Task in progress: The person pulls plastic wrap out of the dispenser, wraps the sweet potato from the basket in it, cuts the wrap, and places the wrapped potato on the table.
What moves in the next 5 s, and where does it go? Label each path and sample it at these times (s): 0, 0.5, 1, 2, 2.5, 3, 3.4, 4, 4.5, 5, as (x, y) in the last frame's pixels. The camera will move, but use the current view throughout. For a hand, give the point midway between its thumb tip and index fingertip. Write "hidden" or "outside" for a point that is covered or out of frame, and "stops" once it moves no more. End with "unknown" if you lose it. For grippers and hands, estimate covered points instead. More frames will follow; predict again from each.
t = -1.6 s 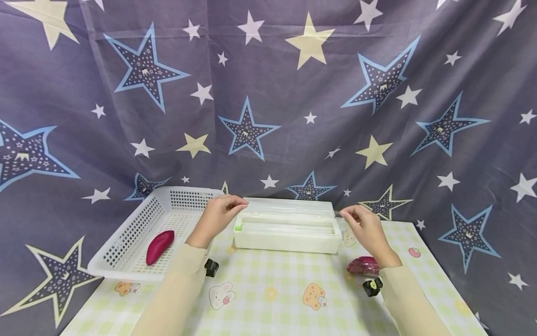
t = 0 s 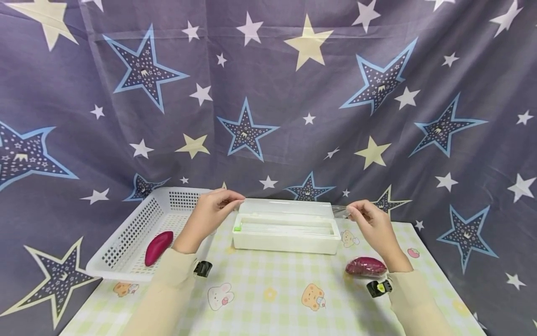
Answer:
clear plastic wrap sheet: (294, 208) (295, 208) (296, 207) (297, 204) (298, 204) (298, 207) (297, 212) (298, 219) (298, 214) (298, 232)
left hand: (237, 200) (234, 201) (234, 199) (232, 195) (231, 194) (231, 198) (229, 208) (230, 216) (231, 208) (229, 235)
right hand: (342, 208) (344, 207) (347, 206) (353, 201) (355, 201) (356, 204) (356, 212) (356, 219) (360, 214) (358, 233)

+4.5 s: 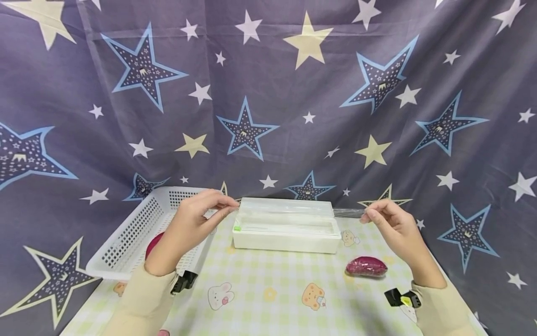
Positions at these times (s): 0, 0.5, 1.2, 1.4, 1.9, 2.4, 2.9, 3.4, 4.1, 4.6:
clear plastic wrap sheet: (298, 214) (297, 232) (295, 261) (294, 270) (292, 273) (290, 277) (288, 280) (287, 284) (286, 287) (288, 289)
left hand: (230, 209) (228, 235) (241, 267) (245, 275) (247, 288) (238, 299) (235, 316) (229, 317) (227, 327) (240, 313)
right hand: (360, 214) (358, 233) (344, 261) (339, 270) (332, 285) (333, 297) (333, 313) (334, 319) (334, 323) (321, 301)

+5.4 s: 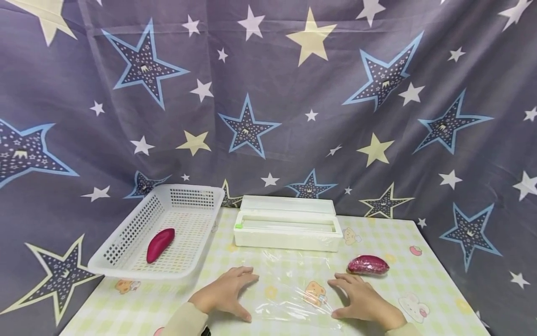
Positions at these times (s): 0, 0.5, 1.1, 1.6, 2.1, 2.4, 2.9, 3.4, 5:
left hand: (249, 294) (245, 284) (240, 262) (221, 237) (205, 224) (193, 216) (181, 214) (176, 217) unknown
right hand: (322, 295) (327, 285) (324, 276) (315, 271) (305, 269) (302, 268) (296, 268) (289, 268) (268, 280)

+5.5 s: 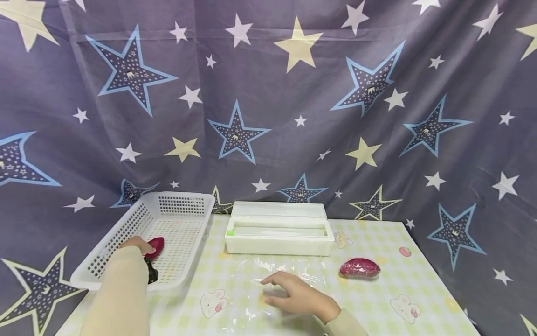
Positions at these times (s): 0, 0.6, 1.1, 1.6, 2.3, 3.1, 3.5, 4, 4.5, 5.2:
purple sweet potato: hidden (157, 244) (170, 221) (190, 211) (208, 218) (238, 244) (260, 269) (272, 290) (284, 300) (286, 310)
right hand: (257, 289) (259, 296) (264, 303) (275, 302) (285, 306) (302, 293) (303, 296) (301, 299) (297, 302) (292, 311)

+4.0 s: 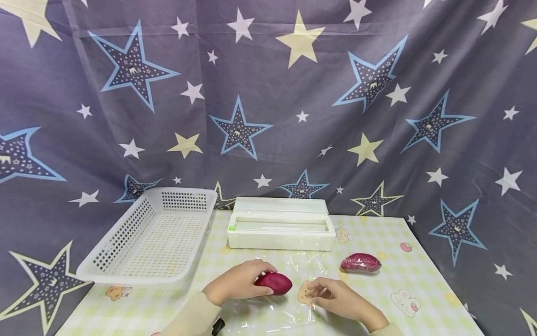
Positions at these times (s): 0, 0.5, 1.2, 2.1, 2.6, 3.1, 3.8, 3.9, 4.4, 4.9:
purple sweet potato: (274, 284) (286, 294) (287, 304) (281, 301) stops
clear plastic wrap sheet: (282, 301) (282, 301) (282, 301) (282, 301) (282, 301) (282, 301) (279, 284) (278, 285) (280, 283) (282, 280)
left hand: (269, 281) (280, 291) (281, 302) (270, 302) (269, 299) (245, 315) (243, 325) (243, 324) (244, 317) (252, 301)
right hand: (303, 293) (299, 296) (293, 304) (293, 301) (293, 299) (315, 309) (313, 319) (313, 319) (312, 313) (304, 303)

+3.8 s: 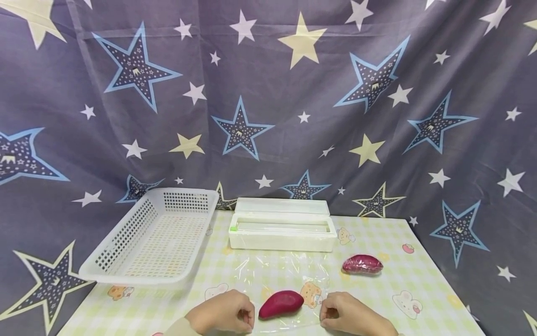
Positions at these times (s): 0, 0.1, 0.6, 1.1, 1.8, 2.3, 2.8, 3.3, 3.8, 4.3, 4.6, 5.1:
purple sweet potato: (281, 303) (281, 303) (281, 303) (282, 301) (281, 295) (280, 284) (280, 284) (281, 278) (281, 270) (282, 274) (282, 274) (284, 283)
clear plastic wrap sheet: (282, 283) (281, 283) (283, 282) (285, 279) (284, 275) (282, 267) (282, 267) (290, 263) (292, 260) (292, 260) (292, 261) (286, 261)
left hand: (244, 325) (245, 325) (246, 318) (254, 302) (254, 286) (255, 276) (253, 265) (274, 271) (278, 267) (277, 268) (276, 268) (278, 277)
right hand: (315, 320) (314, 320) (313, 314) (306, 304) (304, 289) (302, 282) (303, 281) (303, 280) (302, 280) (301, 274) (306, 266) (285, 275)

